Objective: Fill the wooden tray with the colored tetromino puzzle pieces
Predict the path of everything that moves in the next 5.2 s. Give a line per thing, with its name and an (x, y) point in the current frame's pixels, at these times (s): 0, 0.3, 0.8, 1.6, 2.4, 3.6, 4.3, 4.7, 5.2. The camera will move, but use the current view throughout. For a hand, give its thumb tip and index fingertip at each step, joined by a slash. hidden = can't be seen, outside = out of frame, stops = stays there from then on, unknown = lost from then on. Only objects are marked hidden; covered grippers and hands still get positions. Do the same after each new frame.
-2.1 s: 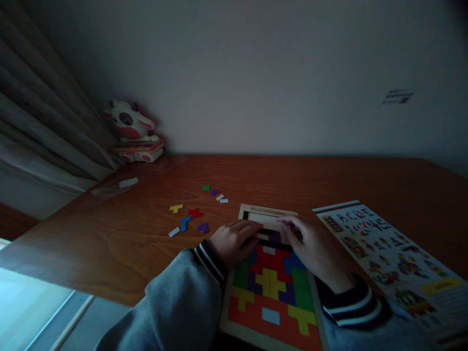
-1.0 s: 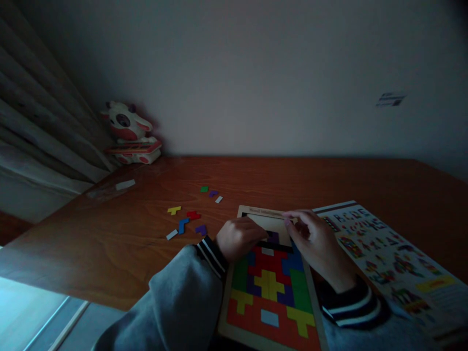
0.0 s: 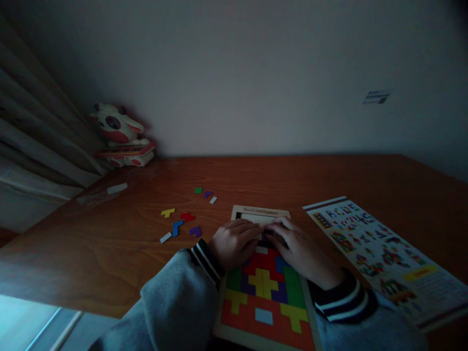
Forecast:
yellow T-shaped piece: (167, 213) (167, 213) (167, 213) (187, 200) hidden (195, 219) (236, 220) (273, 221) (275, 218)
blue Z-shaped piece: (177, 227) (177, 227) (177, 227) (177, 227) (177, 227) (177, 227) (177, 227) (189, 232) (188, 236)
purple T-shaped piece: (196, 231) (196, 231) (196, 231) (196, 231) (196, 231) (196, 231) (196, 231) (196, 231) (191, 239)
red puzzle piece: (187, 216) (187, 216) (187, 216) (195, 210) (194, 227) (198, 227) stops
green square piece: (198, 190) (198, 190) (198, 190) hidden (204, 215) stops
small purple piece: (208, 194) (208, 194) (208, 194) (208, 194) (210, 220) stops
left hand: (258, 241)/(265, 233) (258, 243)/(263, 234) (251, 237)/(256, 230) (212, 208)/(198, 190) (211, 241)/(209, 207) (204, 219)/(203, 212) (248, 251)/(255, 237) (196, 231)/(201, 221) (195, 245)/(199, 228)
right hand: (271, 235)/(261, 230) (270, 236)/(261, 232) (268, 235)/(262, 230) (269, 233)/(265, 227) (271, 232)/(267, 226) (286, 221)/(282, 217) (248, 238)/(243, 233) (277, 223)/(276, 210) (281, 221)/(278, 210)

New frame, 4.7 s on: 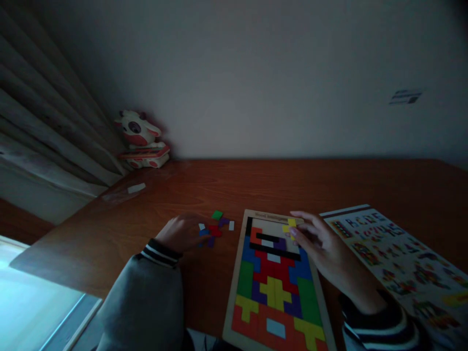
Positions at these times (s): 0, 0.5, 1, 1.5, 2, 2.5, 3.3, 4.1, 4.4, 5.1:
yellow T-shaped piece: (290, 227) (291, 224) (298, 222) (298, 221) (297, 223) (298, 222) (299, 221) (282, 228) (278, 226) (239, 220)
blue Z-shaped piece: (203, 233) (202, 237) (202, 236) (205, 239) hidden hidden (209, 234) (275, 220) (276, 217) (282, 224)
purple T-shaped piece: (210, 243) (207, 241) (209, 239) (210, 238) (208, 241) (209, 239) (217, 232) (265, 221) (264, 227) (233, 226)
left hand: (210, 232)/(214, 223) (208, 246)/(212, 229) (210, 244)/(212, 227) (217, 240)/(214, 228) (210, 239)/(215, 234) (210, 235)/(216, 233) (216, 233)/(220, 226) (264, 229)/(263, 213) (256, 216)/(261, 215) (235, 213)/(237, 209)
right hand: (293, 229)/(291, 215) (297, 227)/(293, 215) (301, 224)/(298, 214) (301, 225)/(298, 214) (301, 226)/(298, 214) (301, 226)/(297, 214) (302, 225)/(296, 216) (283, 226)/(276, 228) (281, 225)/(275, 226) (296, 230)/(288, 225)

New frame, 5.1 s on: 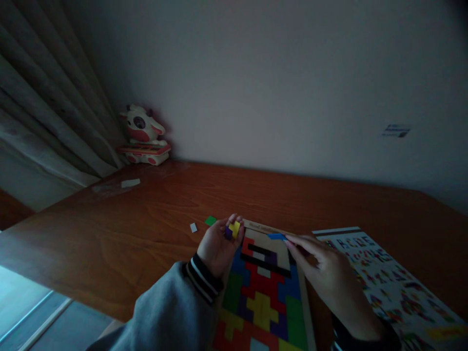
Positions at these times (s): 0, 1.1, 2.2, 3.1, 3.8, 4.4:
yellow T-shaped piece: (235, 228) (229, 232) (234, 232) (233, 234) (258, 248) (295, 238)
blue Z-shaped piece: (277, 237) (292, 241) (292, 245) (285, 252) stops
purple T-shaped piece: (229, 233) (223, 238) (225, 237) (225, 238) (244, 245) hidden
left hand: (230, 221)/(233, 217) (223, 226)/(222, 222) (228, 230)/(227, 220) (228, 230)/(227, 220) (250, 248)/(251, 235) (241, 253)/(259, 243)
right hand: (290, 245)/(282, 240) (291, 244)/(291, 243) (297, 244)/(292, 236) (284, 256)/(283, 245) (269, 253)/(267, 247) (298, 241)/(296, 240)

